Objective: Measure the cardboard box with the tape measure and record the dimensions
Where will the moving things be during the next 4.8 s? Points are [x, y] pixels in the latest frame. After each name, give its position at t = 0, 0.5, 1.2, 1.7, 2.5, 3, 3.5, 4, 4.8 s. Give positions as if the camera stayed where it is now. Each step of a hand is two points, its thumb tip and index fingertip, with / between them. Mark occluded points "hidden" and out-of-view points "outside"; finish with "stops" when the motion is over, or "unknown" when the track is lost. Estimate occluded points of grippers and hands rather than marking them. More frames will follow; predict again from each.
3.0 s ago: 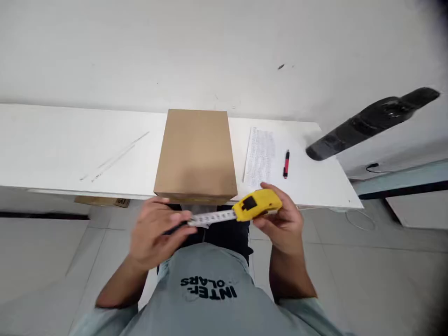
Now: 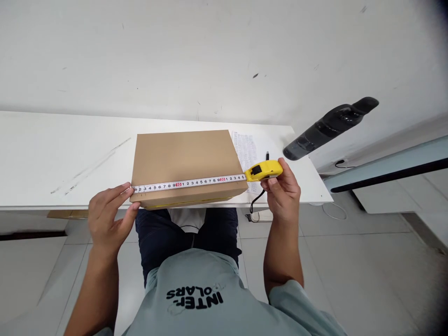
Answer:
brown cardboard box: [188, 170] [188, 170] [188, 170] [177, 170] [191, 172] [187, 165] [194, 163] stops
yellow tape measure: [265, 171] [263, 177] [231, 221] [220, 219] [228, 244] [219, 237] [224, 236] [277, 195] [257, 183]
left hand: [138, 201]/[131, 191] [140, 214]/[137, 219] [178, 217]/[166, 198] unknown
right hand: [269, 179]/[277, 162] [258, 187]/[271, 165] [228, 229]/[242, 197] [219, 226]/[221, 197] [226, 264]/[226, 205] [216, 263]/[213, 212] [226, 270]/[226, 210] [262, 207]/[287, 181] [248, 195]/[269, 168]

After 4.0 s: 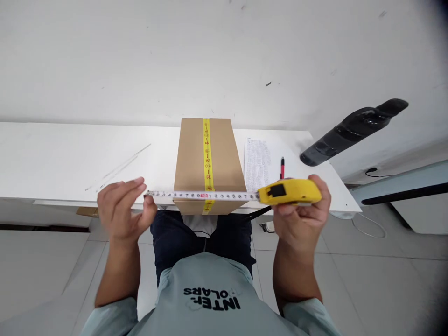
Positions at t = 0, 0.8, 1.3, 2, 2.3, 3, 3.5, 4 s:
brown cardboard box: [209, 166] [209, 166] [209, 166] [209, 166] [209, 166] [200, 156] [193, 168] [200, 168]
yellow tape measure: [289, 193] [270, 183] [274, 190] [271, 186] [272, 221] [226, 224] [221, 226] [227, 226]
left hand: [152, 198]/[149, 193] [177, 207]/[174, 187] [178, 202]/[175, 185] [172, 206]/[169, 201] [188, 239]/[187, 239] [189, 197]/[185, 170] [166, 207]/[165, 202] [209, 244]/[215, 242]
right hand: [275, 205]/[300, 181] [261, 195]/[282, 169] [264, 203]/[294, 179] [267, 200]/[294, 173] [267, 234]/[281, 200] [230, 230]/[224, 204] [223, 236]/[231, 190] [226, 242]/[230, 206]

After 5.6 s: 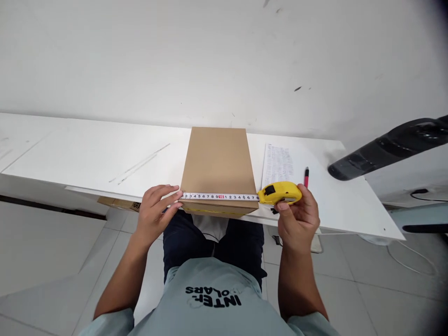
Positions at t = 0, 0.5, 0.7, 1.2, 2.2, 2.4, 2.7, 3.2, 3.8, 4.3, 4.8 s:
brown cardboard box: [218, 173] [218, 173] [218, 173] [218, 173] [193, 168] [195, 168] [208, 165] [213, 166] [227, 173] stops
yellow tape measure: [279, 193] [282, 199] [283, 200] [273, 229] [291, 221] [285, 221] [274, 213] [271, 211] [266, 214] [311, 190] [313, 191]
left hand: [179, 202]/[183, 194] [180, 200]/[183, 193] [181, 200]/[183, 195] [233, 242]/[244, 249] [163, 202]/[169, 183] [153, 192]/[162, 176] [164, 183]/[174, 168] [169, 180]/[179, 167] [187, 204]/[202, 200] [170, 196]/[173, 184] [175, 191]/[179, 186]
right hand: [276, 204]/[297, 188] [277, 211]/[301, 193] [277, 211]/[300, 194] [280, 240]/[281, 210] [306, 226]/[290, 217] [296, 224]/[284, 217] [278, 220]/[275, 207] [274, 220]/[275, 206] [266, 224]/[282, 198] [307, 200]/[326, 183] [311, 200]/[326, 182]

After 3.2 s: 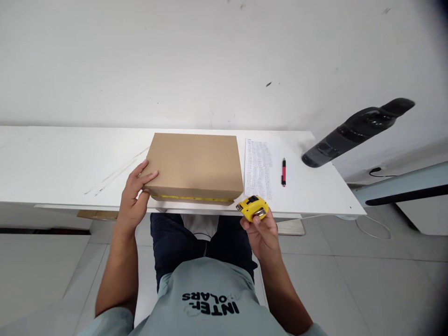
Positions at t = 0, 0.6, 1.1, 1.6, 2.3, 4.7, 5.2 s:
brown cardboard box: [195, 169] [207, 176] [207, 176] [207, 176] [208, 174] [190, 175] [190, 175]
yellow tape measure: [253, 208] [246, 214] [284, 185] [286, 186] [262, 222] [273, 224] [258, 141]
left hand: [149, 189]/[158, 175] [167, 213]/[181, 207] [150, 206]/[153, 193] [155, 200]/[159, 195] [246, 227]/[238, 200] [221, 251]/[229, 262] [219, 222]/[225, 224]
right hand: [256, 216]/[257, 202] [247, 223]/[259, 196] [284, 194]/[298, 175] [286, 193]/[298, 175] [273, 230]/[266, 216] [284, 239]/[276, 205] [259, 129]/[256, 125]

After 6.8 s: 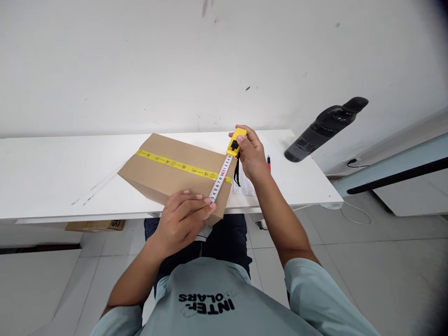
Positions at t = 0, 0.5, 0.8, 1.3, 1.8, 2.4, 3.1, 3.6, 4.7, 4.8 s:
brown cardboard box: [178, 175] [178, 175] [178, 175] [178, 175] [178, 175] [182, 177] [182, 194] [192, 175] stops
yellow tape measure: [237, 143] [236, 144] [236, 144] [237, 143] [260, 217] [219, 237] [247, 203] [242, 232] [221, 223] [227, 219]
left hand: [203, 213]/[217, 207] [202, 215]/[215, 209] [204, 214]/[214, 208] [208, 215]/[213, 212] [215, 236]/[220, 240] [177, 202]/[173, 176] [182, 239]/[175, 231] [199, 250]/[198, 242] [223, 236]/[227, 208] [231, 237]/[237, 197]
right hand: [237, 135]/[235, 128] [236, 136]/[235, 128] [236, 136]/[235, 129] [236, 137]/[236, 129] [274, 234]/[255, 207] [229, 230]/[214, 213] [259, 193]/[238, 182] [257, 250]/[249, 204] [230, 249]/[223, 190] [240, 252]/[228, 188]

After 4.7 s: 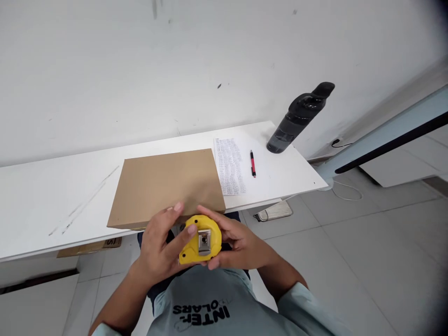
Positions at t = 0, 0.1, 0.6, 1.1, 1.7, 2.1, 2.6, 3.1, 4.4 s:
brown cardboard box: [167, 189] [167, 189] [174, 164] [145, 151] stops
yellow tape measure: [200, 240] [205, 235] [192, 183] [149, 155] [148, 140] stops
sheet of paper with handwriting: [237, 165] [237, 165] [240, 166] [218, 185] stops
red and black pen: [253, 163] [253, 163] [248, 162] [228, 184] [235, 171] stops
left hand: [203, 254]/[196, 228] [208, 257]/[206, 215] [200, 193]/[189, 171] [158, 163]/[142, 147] [156, 146]/[143, 132] [220, 199]/[219, 179] [220, 194]/[213, 170] stops
right hand: [207, 272]/[195, 205] [217, 274]/[198, 204] [246, 157]/[243, 153] [226, 176]/[224, 169] [225, 170]/[220, 168] [216, 171]/[215, 167] [217, 177]/[218, 180] stops

